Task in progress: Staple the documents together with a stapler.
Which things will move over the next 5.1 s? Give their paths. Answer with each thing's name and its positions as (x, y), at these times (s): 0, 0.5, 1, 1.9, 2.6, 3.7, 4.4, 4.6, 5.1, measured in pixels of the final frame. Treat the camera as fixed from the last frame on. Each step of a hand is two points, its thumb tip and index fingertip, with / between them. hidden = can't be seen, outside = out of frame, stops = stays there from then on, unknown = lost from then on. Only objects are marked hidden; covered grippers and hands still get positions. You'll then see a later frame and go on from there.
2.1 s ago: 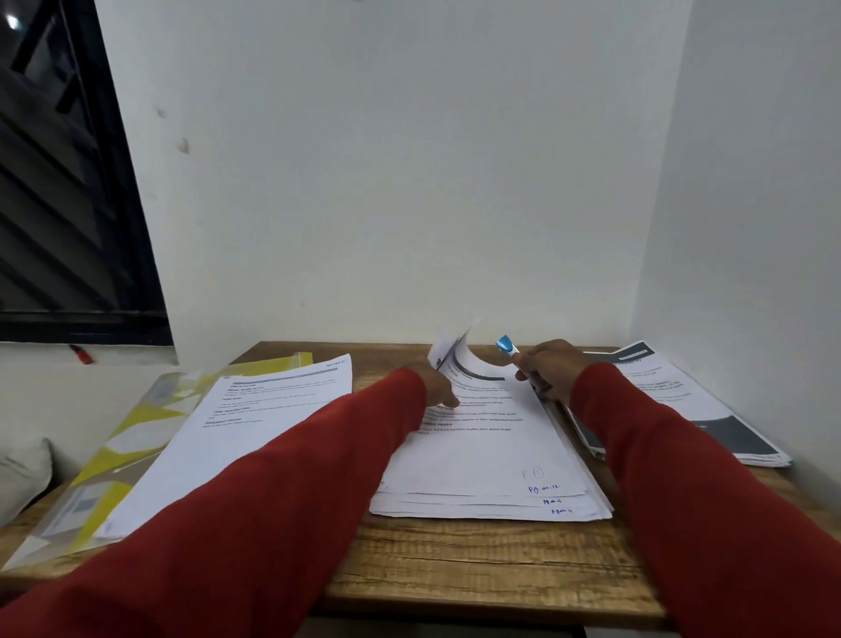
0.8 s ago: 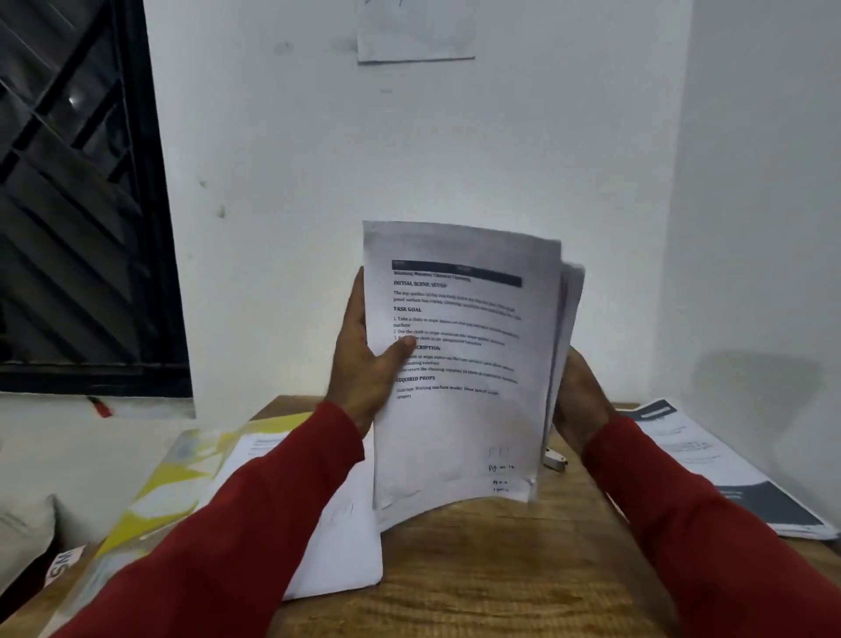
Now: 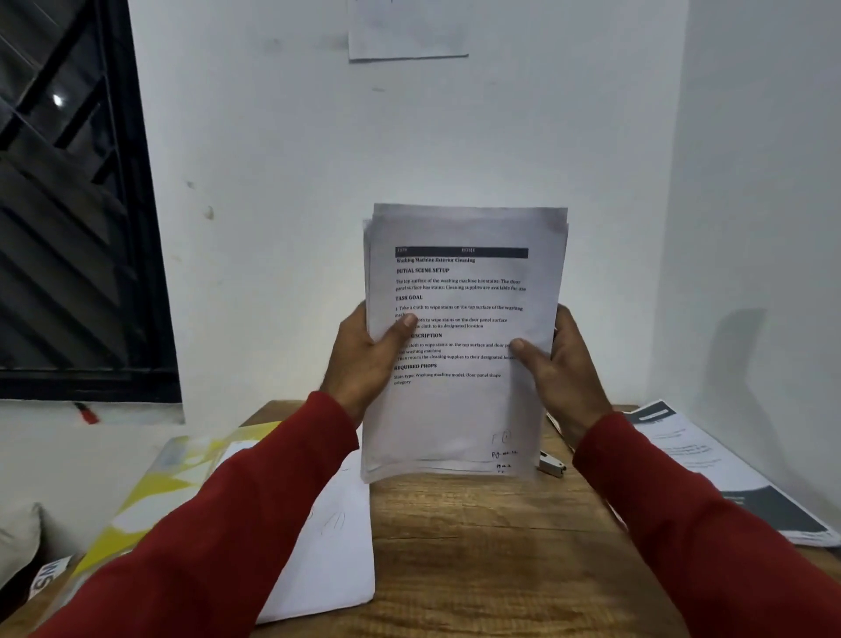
white document with thin dark header: (461, 342) (453, 384) (457, 389) (454, 389) (453, 389) (497, 421) (474, 503) (470, 507) (465, 509)
blue and silver stapler: (549, 464) (549, 464) (549, 464) (549, 464) (549, 464) (549, 464) (549, 464) (549, 464) (539, 448)
left hand: (411, 317)/(407, 303) (406, 337)/(392, 324) (408, 299)/(372, 274) (387, 282)/(368, 237) (375, 281)/(369, 247) (390, 308)/(392, 306) (395, 427)/(396, 414) (391, 434)/(392, 421) (390, 434)/(389, 421)
right hand: (515, 344)/(521, 309) (507, 353)/(515, 322) (518, 321)/(549, 271) (530, 273)/(515, 253) (521, 279)/(515, 253) (531, 302)/(525, 275) (507, 416)/(503, 399) (528, 412)/(517, 399) (529, 459)/(541, 463)

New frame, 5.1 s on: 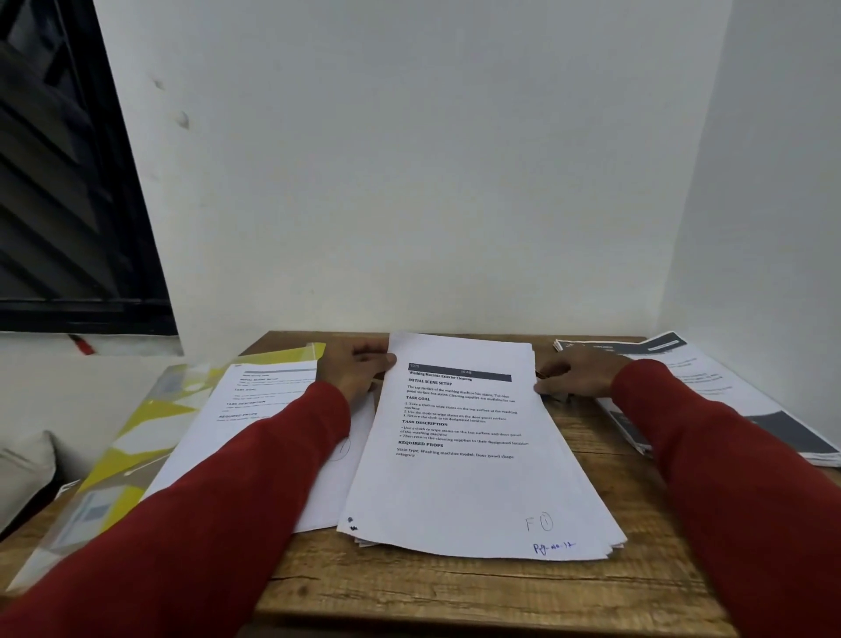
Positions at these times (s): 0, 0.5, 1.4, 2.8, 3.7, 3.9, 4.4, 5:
blue and silver stapler: (552, 374) (541, 312) (430, 317) (429, 322) (431, 322) (431, 323) (438, 299) (519, 303)
left hand: (394, 362)/(393, 349) (396, 367)/(393, 352) (398, 364)/(395, 352) (400, 359)/(396, 347) (402, 358)/(397, 346) (403, 360)/(398, 347) (401, 363)/(399, 353) (380, 339)/(381, 328)
right hand: (537, 387)/(549, 391) (555, 321)/(548, 313) (446, 315)/(436, 301) (435, 320)/(435, 303) (436, 319)/(436, 304) (437, 320)/(437, 304) (447, 289)/(450, 278) (528, 291)/(545, 296)

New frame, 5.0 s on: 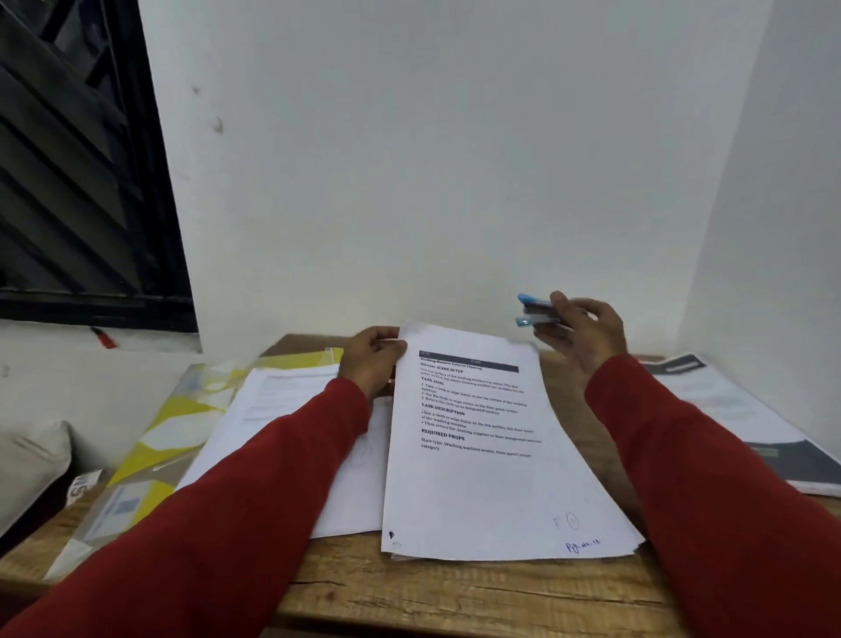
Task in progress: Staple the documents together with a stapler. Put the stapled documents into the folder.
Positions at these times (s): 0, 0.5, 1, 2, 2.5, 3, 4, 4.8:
white document with thin dark header: (489, 434) (338, 422) (314, 430) stops
blue and silver stapler: (543, 312) (491, 371) (479, 385) (456, 384) (314, 434) (293, 429) stops
document with wide dark bands, marked 2946: (729, 421) (729, 421) (729, 421) (729, 421) (729, 421) (729, 421) (692, 383) (543, 285)
left hand: (400, 340)/(402, 330) (275, 339)/(273, 327) (253, 369)/(250, 357) (404, 470)/(385, 368) (291, 389)/(335, 347) (594, 385)/(561, 377) (609, 376)/(598, 363) (459, 308)/(443, 291)
right hand: (551, 300)/(567, 306) (488, 387)/(501, 376) (482, 406)/(487, 396) (468, 389)/(470, 383) (322, 431)/(342, 432) (700, 378)/(723, 363) (694, 373)/(752, 365) (581, 308)/(588, 280)

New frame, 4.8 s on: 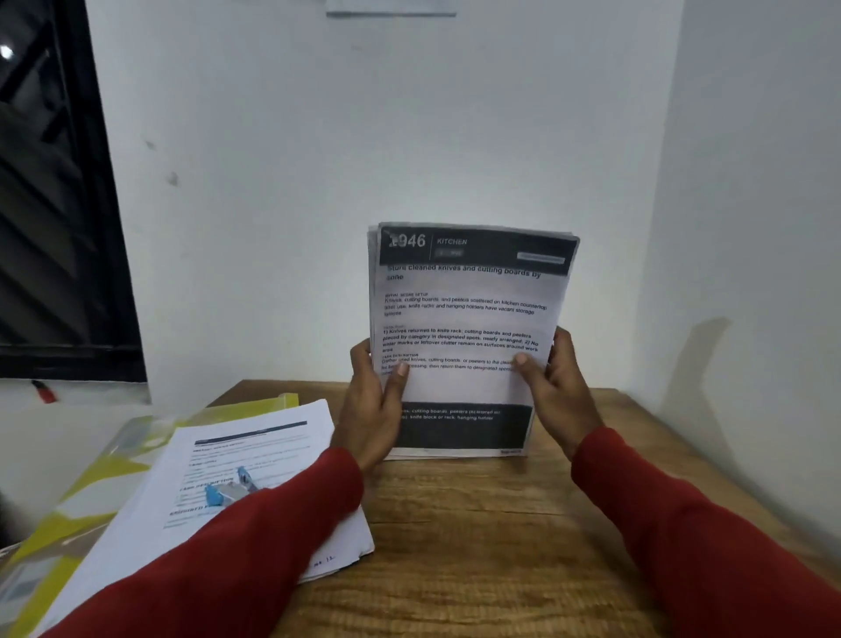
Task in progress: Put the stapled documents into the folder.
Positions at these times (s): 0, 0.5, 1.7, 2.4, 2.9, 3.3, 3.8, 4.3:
document with wide dark bands, marked 2946: (467, 342) (468, 349) (454, 347) (459, 350) (461, 350) (463, 365) (465, 356) (473, 366)
left hand: (402, 363)/(387, 346) (407, 372)/(403, 363) (400, 368)/(399, 359) (406, 369)/(399, 360) (405, 375)/(403, 366) (393, 296)/(385, 298) (391, 275)/(383, 277) (402, 311)/(412, 322)
right hand: (521, 358)/(525, 331) (504, 376)/(519, 343) (504, 265)/(507, 219) (516, 349)/(523, 328) (516, 367)/(511, 349) (521, 374)/(520, 357) (519, 375)/(519, 359) (530, 379)/(533, 357)

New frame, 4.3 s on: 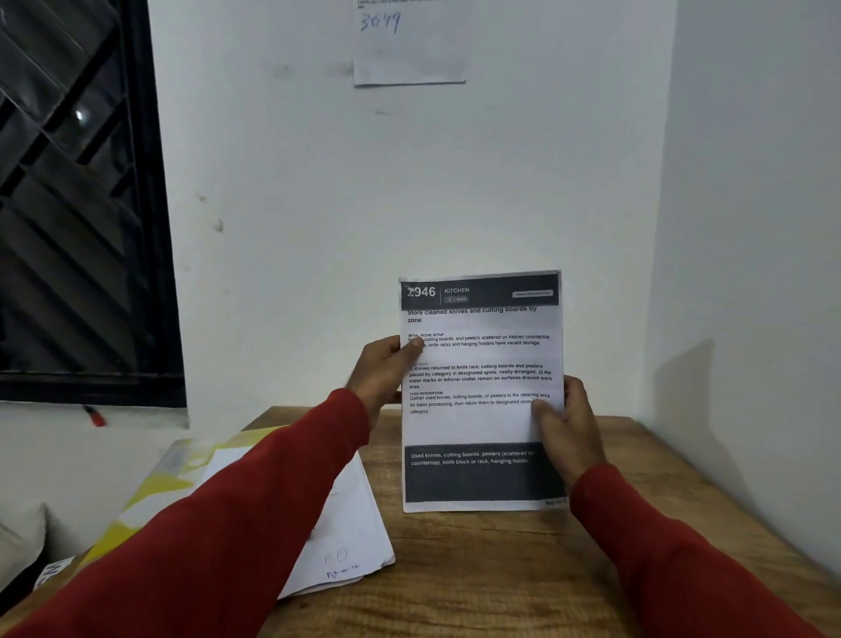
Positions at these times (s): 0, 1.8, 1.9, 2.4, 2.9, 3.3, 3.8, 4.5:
blue and silver stapler: hidden (331, 385) (375, 360) (450, 381) (440, 382) (441, 384) (445, 394) (454, 376)
document with wide dark bands, marked 2946: (482, 391) (456, 502) (470, 494) (489, 495) (491, 498) (490, 500) (491, 505) (495, 509)
left hand: (419, 341)/(427, 350) (405, 439)/(411, 448) (411, 441)/(417, 449) (418, 442)/(426, 448) (421, 443)/(430, 449) stops
right hand: (538, 403)/(540, 383) (316, 369)/(322, 379) (370, 363)/(374, 363) (443, 396)/(434, 373) (435, 402)/(426, 379) (438, 406)/(432, 385) (439, 410)/(440, 390) (455, 381)/(454, 372)

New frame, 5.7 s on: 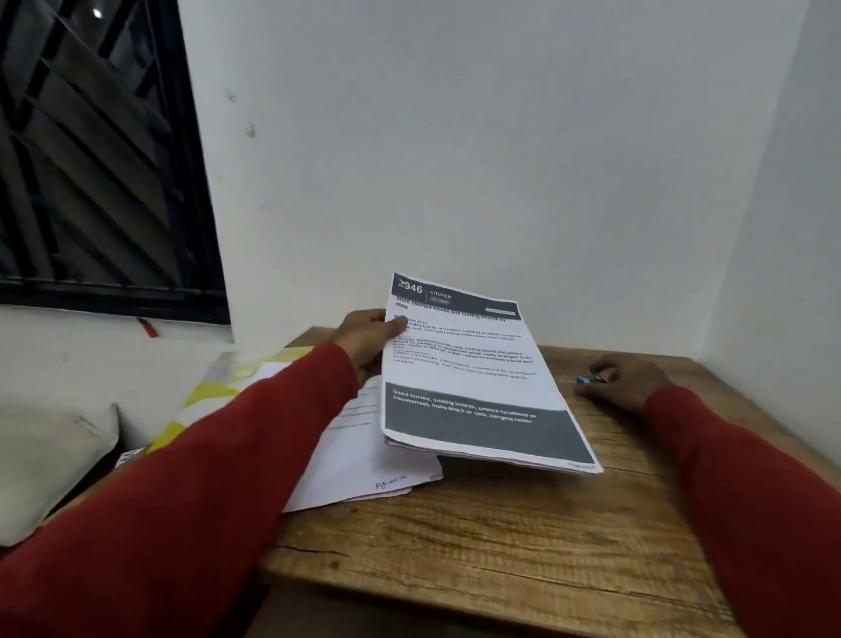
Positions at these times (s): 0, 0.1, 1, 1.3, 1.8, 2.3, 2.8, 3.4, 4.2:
white document with thin dark header: (357, 454) (357, 454) (357, 454) (309, 524) (343, 533) hidden hidden hidden hidden
blue and silver stapler: (594, 381) (605, 395) (612, 400) (612, 400) (612, 400) (612, 400) (612, 400) hidden hidden
document with wide dark bands, marked 2946: (473, 372) (430, 369) (329, 419) (325, 420) (356, 375) (514, 288) (542, 299) (545, 370) (585, 456)
plain white printed document: hidden hidden (213, 490) (213, 503) (245, 486) hidden hidden hidden hidden
left hand: (398, 324)/(402, 323) (367, 316)/(372, 317) (280, 380)/(246, 386) (301, 381)/(273, 386) (314, 331)/(303, 310) (459, 256)/(432, 242) (480, 289)/(462, 273) (485, 374)/(478, 358) (375, 399)/(338, 370)
right hand: (573, 388)/(590, 374) (574, 387)/(593, 375) (378, 402)/(386, 405) (380, 412)/(378, 389) (403, 367)/(425, 347) (568, 295)/(584, 264) (593, 310)/(609, 277) (602, 383)/(593, 354) (542, 384)/(549, 361)

